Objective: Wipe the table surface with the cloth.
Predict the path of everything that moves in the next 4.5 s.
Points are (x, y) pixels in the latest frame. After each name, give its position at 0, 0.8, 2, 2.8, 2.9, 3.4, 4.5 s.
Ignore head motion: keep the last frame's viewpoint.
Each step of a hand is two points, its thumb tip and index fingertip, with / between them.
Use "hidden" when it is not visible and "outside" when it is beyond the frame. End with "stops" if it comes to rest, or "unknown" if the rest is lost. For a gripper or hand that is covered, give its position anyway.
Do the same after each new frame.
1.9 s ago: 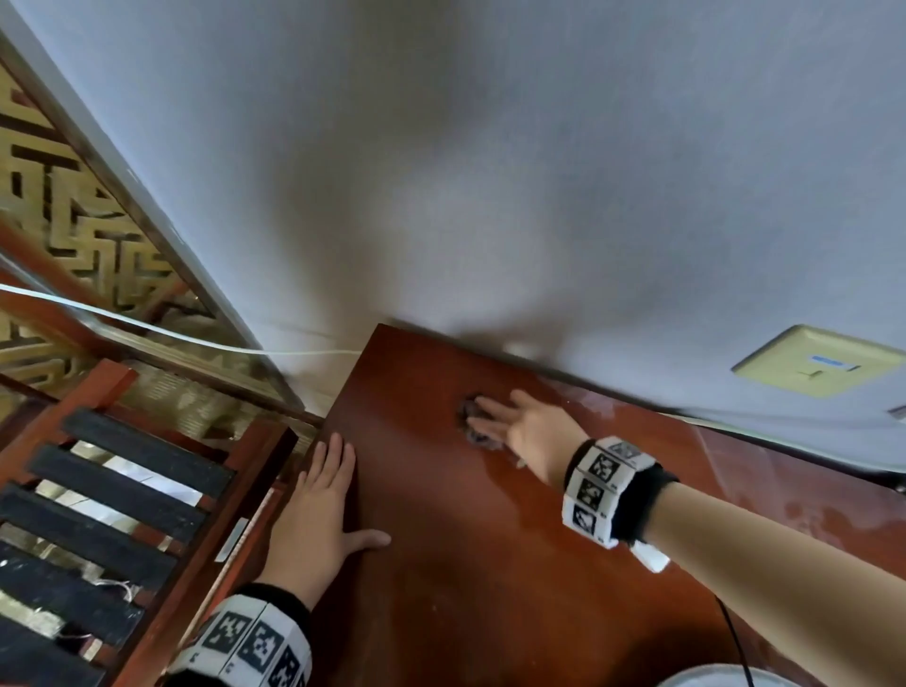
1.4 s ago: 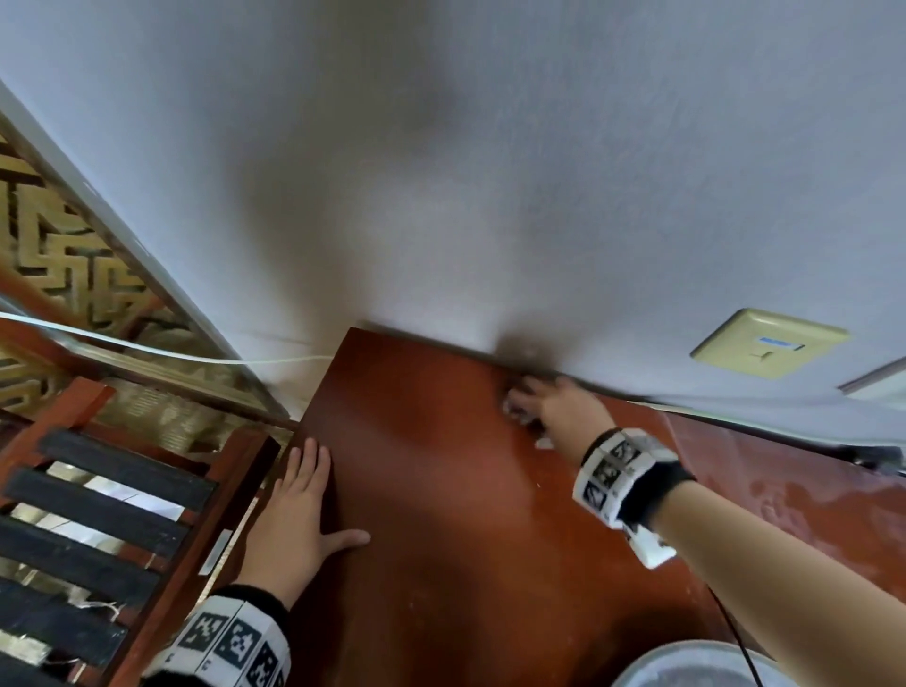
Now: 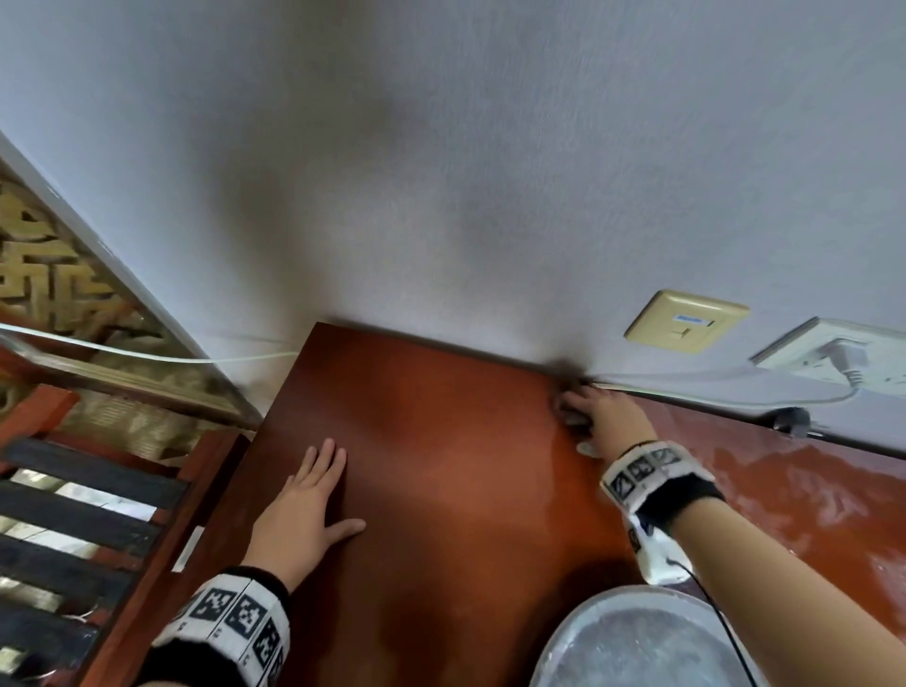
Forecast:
dark grey cloth: (575, 411) (429, 575) (309, 481) (456, 649) (465, 663) outside outside
round metal tray: (644, 652) (644, 652) (644, 652) (644, 652) (644, 652) outside (490, 552)
left hand: (369, 508)/(341, 431) (376, 532)/(359, 467) outside/(184, 583) outside/(453, 634) outside/(482, 629) outside/(590, 609) (431, 555)/(395, 439)
right hand: (576, 451)/(548, 404) outside/(419, 624) (301, 513)/(263, 474) outside/(441, 640) outside/(453, 627) outside (564, 582)/(616, 472)

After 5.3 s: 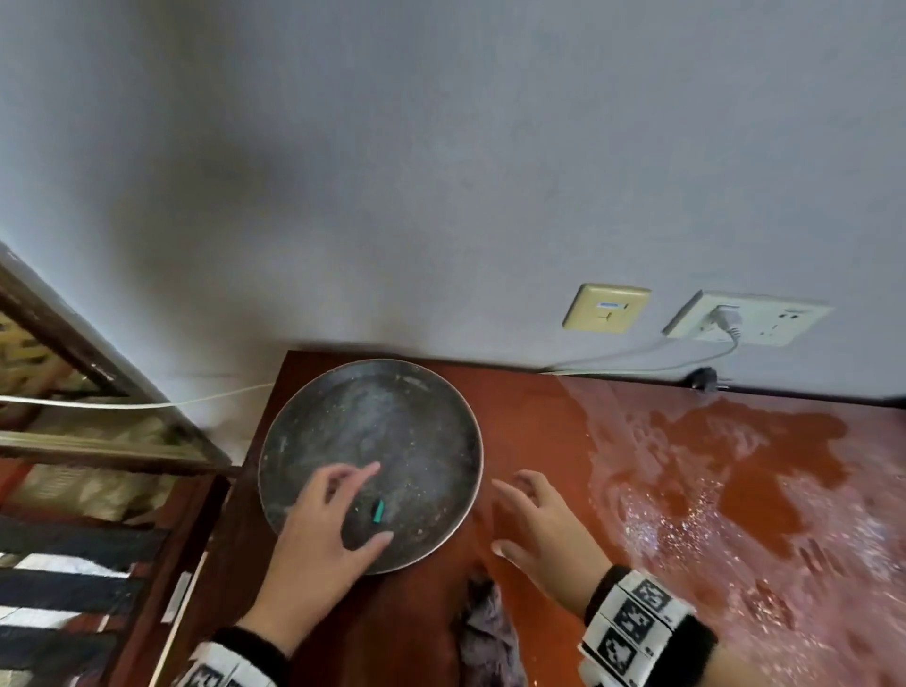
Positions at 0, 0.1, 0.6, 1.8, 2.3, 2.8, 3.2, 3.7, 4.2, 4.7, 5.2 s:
dark grey cloth: (488, 635) (488, 635) (532, 574) (560, 423) (596, 430) (582, 406) (603, 408) (617, 402) (620, 404) (654, 414) (662, 445)
left hand: (393, 536)/(381, 465) (473, 627)/(469, 555) (574, 615)/(557, 540) (591, 460)/(571, 448) (626, 436)/(623, 413) (609, 416)/(606, 381) (627, 420)/(628, 381) (645, 405)/(638, 374) (643, 410)/(644, 378) (681, 423)/(687, 389) (686, 447)/(701, 422)
right hand: (488, 537)/(488, 469) (540, 590)/(538, 519) (709, 637)/(686, 570) (720, 472)/(716, 424) (711, 492)/(686, 416) (712, 496)/(681, 420) (724, 490)/(693, 414) (766, 501)/(722, 417) stops

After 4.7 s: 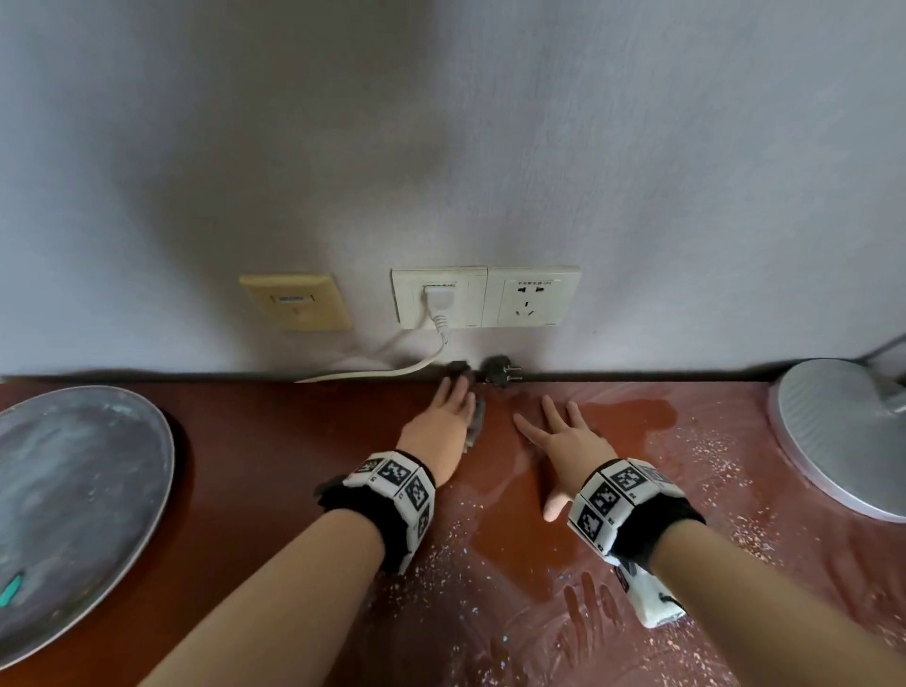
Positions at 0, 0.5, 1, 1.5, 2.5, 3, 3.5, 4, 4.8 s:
dark grey cloth: (470, 411) (470, 449) (411, 516) (386, 577) (413, 489) (438, 457) (385, 515) (299, 649) outside
left hand: (454, 430)/(474, 384) (447, 462)/(480, 426) (366, 599)/(400, 553) (330, 644)/(383, 620) (398, 503)/(426, 476) (416, 475)/(448, 453) (365, 528)/(398, 495) (281, 675)/(317, 616) outside
right hand: (548, 520)/(514, 412) (550, 521)/(513, 411) (549, 521)/(514, 410) (544, 625)/(523, 482) (547, 625)/(520, 481) (546, 623)/(520, 480) (540, 672)/(523, 511) outside/(527, 670) outside

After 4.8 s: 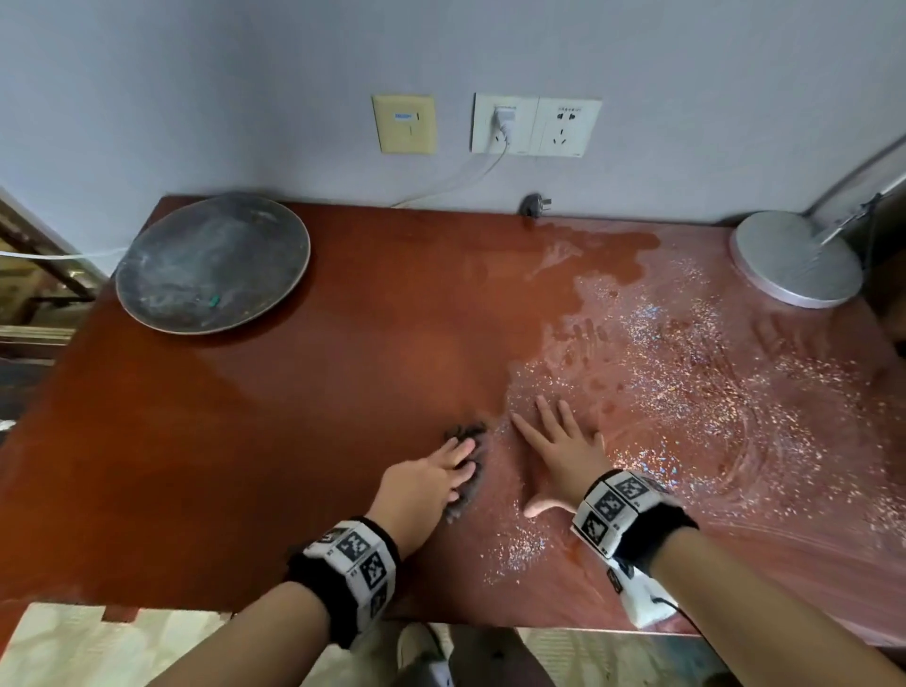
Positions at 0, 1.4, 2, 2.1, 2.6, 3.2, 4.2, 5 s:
dark grey cloth: (466, 465) (437, 568) (434, 562) (430, 576) (452, 582) (518, 513) (529, 416) (482, 443)
left hand: (457, 472)/(488, 445) (427, 662)/(443, 605) (458, 672)/(454, 635) (420, 637)/(430, 606) (416, 580)/(423, 502) (419, 582)/(424, 504) (421, 529)/(428, 446) (462, 410)/(454, 338)
right hand: (525, 519)/(513, 412) (535, 526)/(540, 429) (448, 628)/(443, 557) (438, 643)/(429, 575) outside/(461, 610) (541, 564)/(517, 512) (542, 439)/(521, 392) (510, 455)/(500, 474)

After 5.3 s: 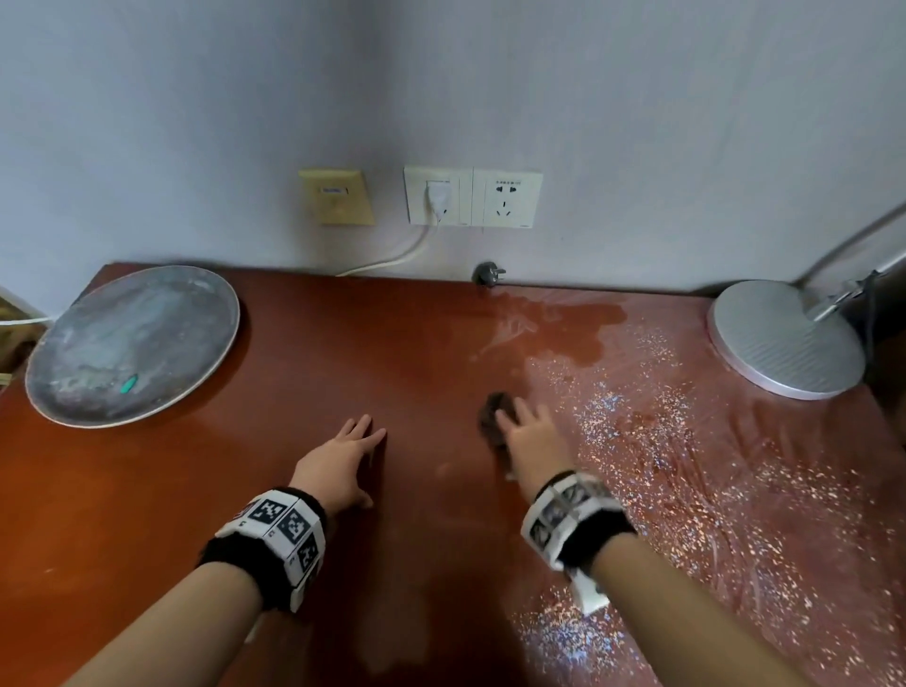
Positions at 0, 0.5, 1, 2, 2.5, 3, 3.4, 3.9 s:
dark grey cloth: (495, 422) (491, 412) (536, 372) (501, 320) (542, 289) (566, 292) (559, 301) (539, 312)
left hand: (370, 500)/(386, 417) (397, 459)/(416, 394) (387, 428)/(417, 384) (468, 399)/(450, 322) (473, 392)/(450, 318) (468, 397)/(452, 323) (468, 397)/(454, 322) (473, 397)/(461, 317)
right hand: (507, 446)/(496, 404) (512, 432)/(495, 408) (545, 399)/(539, 359) (521, 322)/(506, 312) (548, 313)/(549, 286) (578, 301)/(577, 292) (570, 313)/(564, 296) (560, 328)/(545, 301)

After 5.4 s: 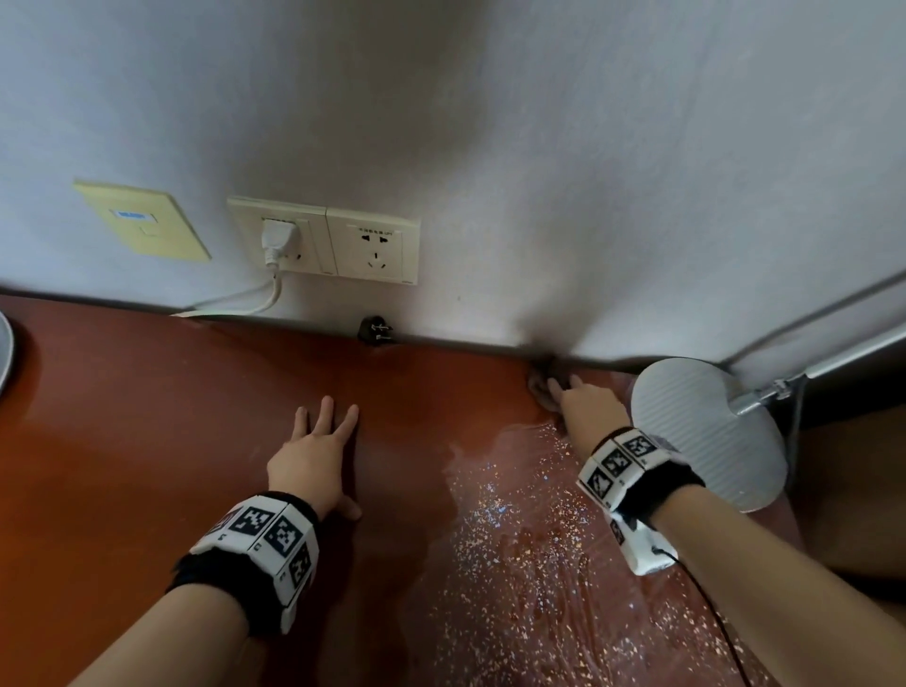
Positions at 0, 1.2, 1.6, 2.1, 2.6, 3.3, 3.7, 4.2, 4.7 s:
dark grey cloth: (546, 387) (356, 373) (368, 370) (429, 414) (470, 402) (474, 471) (529, 444) (550, 439) (544, 456)
left hand: (358, 513)/(357, 397) (356, 510)/(353, 394) (356, 509)/(352, 396) (357, 511)/(355, 396) (358, 513)/(353, 399) (356, 513)/(353, 396) (357, 512)/(353, 396) (359, 512)/(354, 397) (353, 547)/(367, 445)
right hand: (569, 407)/(554, 380) (377, 388)/(364, 368) (385, 377)/(381, 363) (474, 423)/(427, 388) (501, 432)/(466, 387) (521, 472)/(460, 447) (568, 456)/(519, 422) (588, 459)/(540, 417) (579, 489)/(534, 438)

